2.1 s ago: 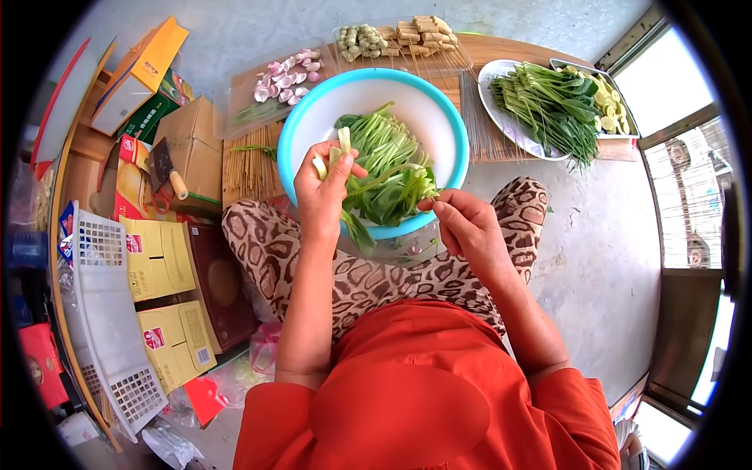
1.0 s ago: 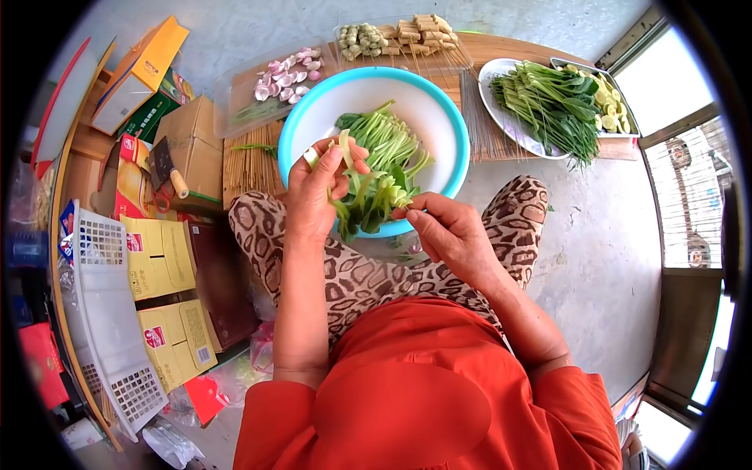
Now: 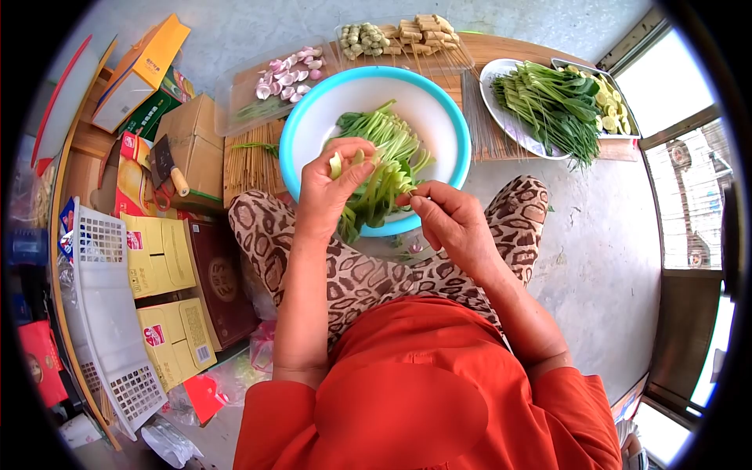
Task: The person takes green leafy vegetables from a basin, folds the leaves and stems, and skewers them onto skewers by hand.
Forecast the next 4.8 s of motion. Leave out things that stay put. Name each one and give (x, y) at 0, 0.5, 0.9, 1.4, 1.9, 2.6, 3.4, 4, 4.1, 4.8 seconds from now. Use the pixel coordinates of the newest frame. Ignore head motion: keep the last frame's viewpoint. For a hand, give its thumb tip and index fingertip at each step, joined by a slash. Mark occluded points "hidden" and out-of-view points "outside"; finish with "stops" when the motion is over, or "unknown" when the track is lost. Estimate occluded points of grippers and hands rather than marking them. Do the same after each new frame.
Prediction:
skewer of leafy greens: (390, 183) (425, 174) (388, 193) (387, 190) (388, 187) (422, 171) (391, 194) (387, 191) (389, 186) (421, 189)
few leafy green stalks: (344, 182) (320, 186) (338, 178) (345, 179) (353, 185) (332, 189) (351, 191) (360, 193) (369, 186) hidden
left hand: (368, 160)/(370, 150) (326, 146)/(326, 128) (350, 148)/(353, 139) (357, 151)/(355, 131) (366, 159)/(368, 136) (294, 143)/(331, 131) (354, 156)/(347, 148) (366, 160)/(357, 153) (371, 163)/(365, 156) (425, 188)/(428, 178)
right hand: (416, 200)/(404, 207) (451, 193)/(436, 198) (411, 213)/(398, 220) (410, 209)/(397, 216) (413, 208)/(400, 217) (451, 186)/(436, 192) (413, 216)/(399, 223) (409, 212)/(397, 221) (413, 207)/(399, 215) (459, 212)/(443, 226)

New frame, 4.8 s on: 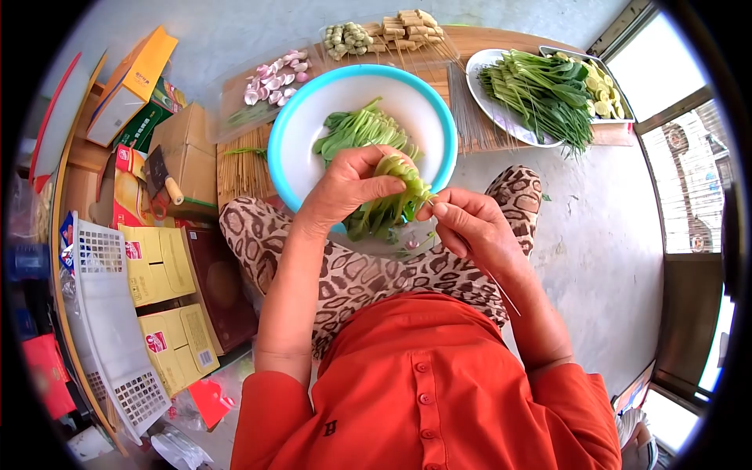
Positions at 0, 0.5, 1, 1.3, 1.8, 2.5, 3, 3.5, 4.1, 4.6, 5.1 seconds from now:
skewer of leafy greens: (399, 183) (449, 180) (538, 164) (528, 170) (514, 171) (441, 182) (430, 181) (432, 181) (431, 177) (411, 181) (409, 182)
broad-leaved bok choy sprig: hidden hidden hidden hidden hidden (378, 210) (385, 216) (388, 217) (387, 206) (360, 199) (360, 200)
left hand: (403, 182)/(407, 172) (424, 150)/(430, 144) (403, 153)/(402, 149) (413, 162)/(410, 155) (375, 129)/(380, 127) (361, 129)/(377, 132) (373, 136)/(387, 140) (375, 137)/(391, 141) (378, 143)/(390, 139) (357, 148)/(364, 140) (359, 151)/(367, 144)
right hand: (438, 204)/(424, 220) (487, 194)/(473, 209) (557, 184)/(543, 187) (549, 190)/(537, 193) (530, 193)/(518, 198) (446, 208)/(433, 219) (436, 210)/(425, 219) (436, 207)/(426, 219) (434, 202)/(424, 213) (420, 206)/(412, 219) unknown

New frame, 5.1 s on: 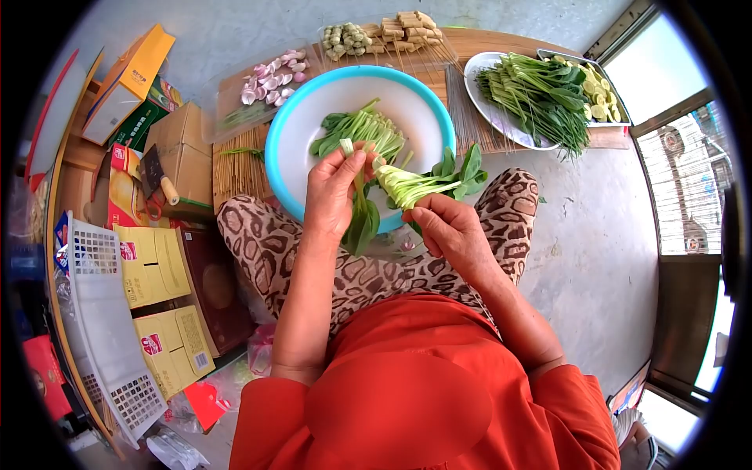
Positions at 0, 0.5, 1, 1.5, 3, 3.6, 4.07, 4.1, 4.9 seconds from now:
skewer of leafy greens: (409, 184) (407, 184) (408, 181) (411, 183) (401, 189) (416, 179) (436, 192) (435, 191) (432, 204)
left hand: (359, 153)/(367, 146) (362, 153)/(369, 145) (369, 160)/(375, 152) (349, 151)/(364, 140) (364, 156)/(389, 157) (404, 164)/(418, 151) (413, 187)/(422, 159) (416, 191)/(423, 162) (432, 206)/(427, 186)

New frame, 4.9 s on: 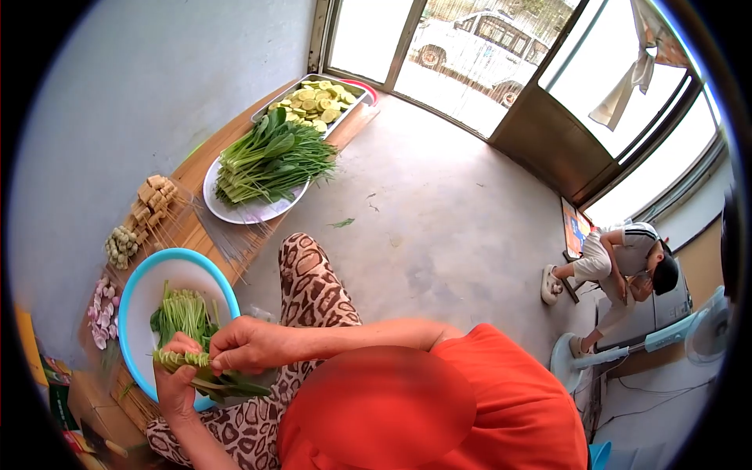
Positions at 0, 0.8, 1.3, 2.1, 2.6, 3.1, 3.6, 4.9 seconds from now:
skewer of leafy greens: (194, 367) (191, 356) (172, 370) (173, 376) (170, 372) (174, 370) (173, 372) (186, 350)
left hand: (192, 370)/(191, 352) (149, 347)/(153, 344) (139, 346)/(143, 345) (150, 348)/(151, 346) (139, 347)/(141, 344) unknown
right hand: (217, 366)/(222, 372) (216, 359)/(211, 335) (195, 351)/(195, 334) (174, 354)/(173, 334) (184, 353)/(175, 330) (185, 346)/(183, 332) (190, 348)/(185, 329) (211, 341)/(214, 338)

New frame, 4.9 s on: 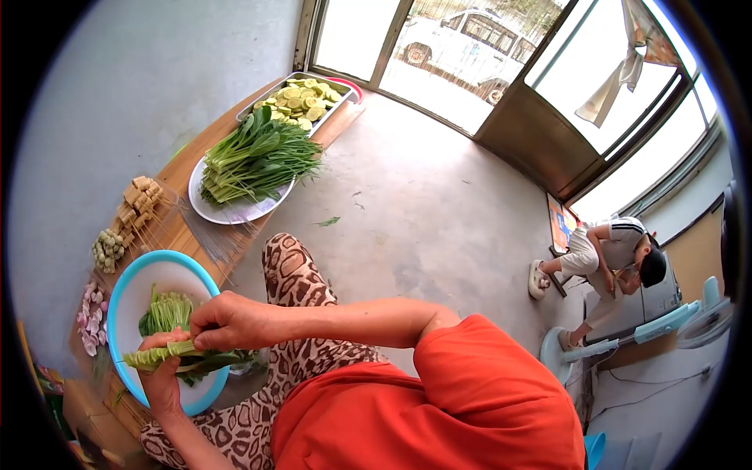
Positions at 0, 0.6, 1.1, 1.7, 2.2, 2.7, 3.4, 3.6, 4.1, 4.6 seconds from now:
skewer of leafy greens: (176, 355) (167, 328) (156, 325) (165, 340) (178, 347) (207, 130) (236, 138) stops
left hand: (178, 357)/(170, 340) (174, 338)/(167, 329) (164, 341)/(161, 336) (168, 347)/(166, 338) (171, 344)/(164, 320) (160, 341)/(164, 335) (176, 354)/(180, 349) (179, 350)/(183, 346) (192, 348)/(195, 342) (199, 350)/(201, 344)
right hand: (201, 345)/(204, 342) (196, 323)/(201, 322) (186, 325)/(189, 326) (197, 332)/(196, 333) (202, 331)/(202, 338) (241, 122)/(229, 127) (228, 168)/(231, 168) (224, 174)/(230, 169) (220, 259)/(227, 254) (222, 264)/(226, 266)

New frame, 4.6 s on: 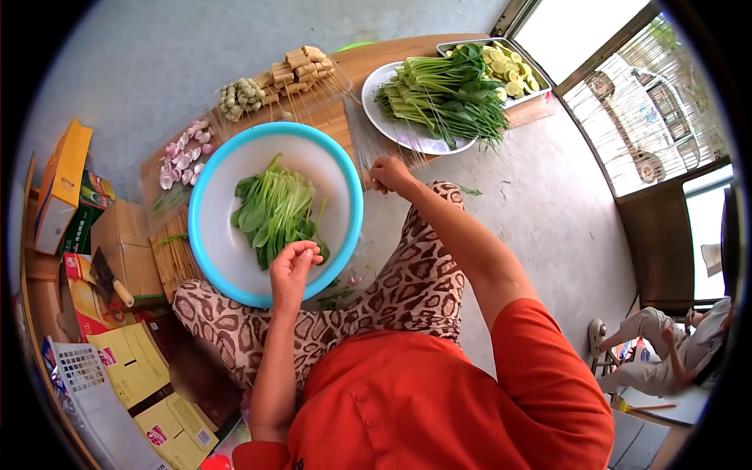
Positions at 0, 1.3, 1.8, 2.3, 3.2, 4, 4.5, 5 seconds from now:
thin metal skewer: (368, 168) (327, 201) (344, 139) (348, 140) (341, 153) (292, 210) (337, 300) (340, 296)
handful of leafy green stalks: hidden hidden hidden (276, 206) (244, 224) (265, 253) (254, 277) (258, 278)
left hand: (309, 250)/(314, 245) (334, 256)/(344, 264) (287, 202)/(289, 203) (289, 205)/(281, 204) (244, 202)/(240, 193) (270, 228)/(263, 217) (225, 241)/(233, 227) (228, 241)/(236, 228)
right hand: (371, 175)/(373, 179) (337, 170)/(326, 180) (340, 130)/(327, 136) (346, 134)/(332, 141) (337, 152)/(326, 161) (289, 213)/(286, 229) (300, 279)/(288, 283) (302, 276)/(289, 279)

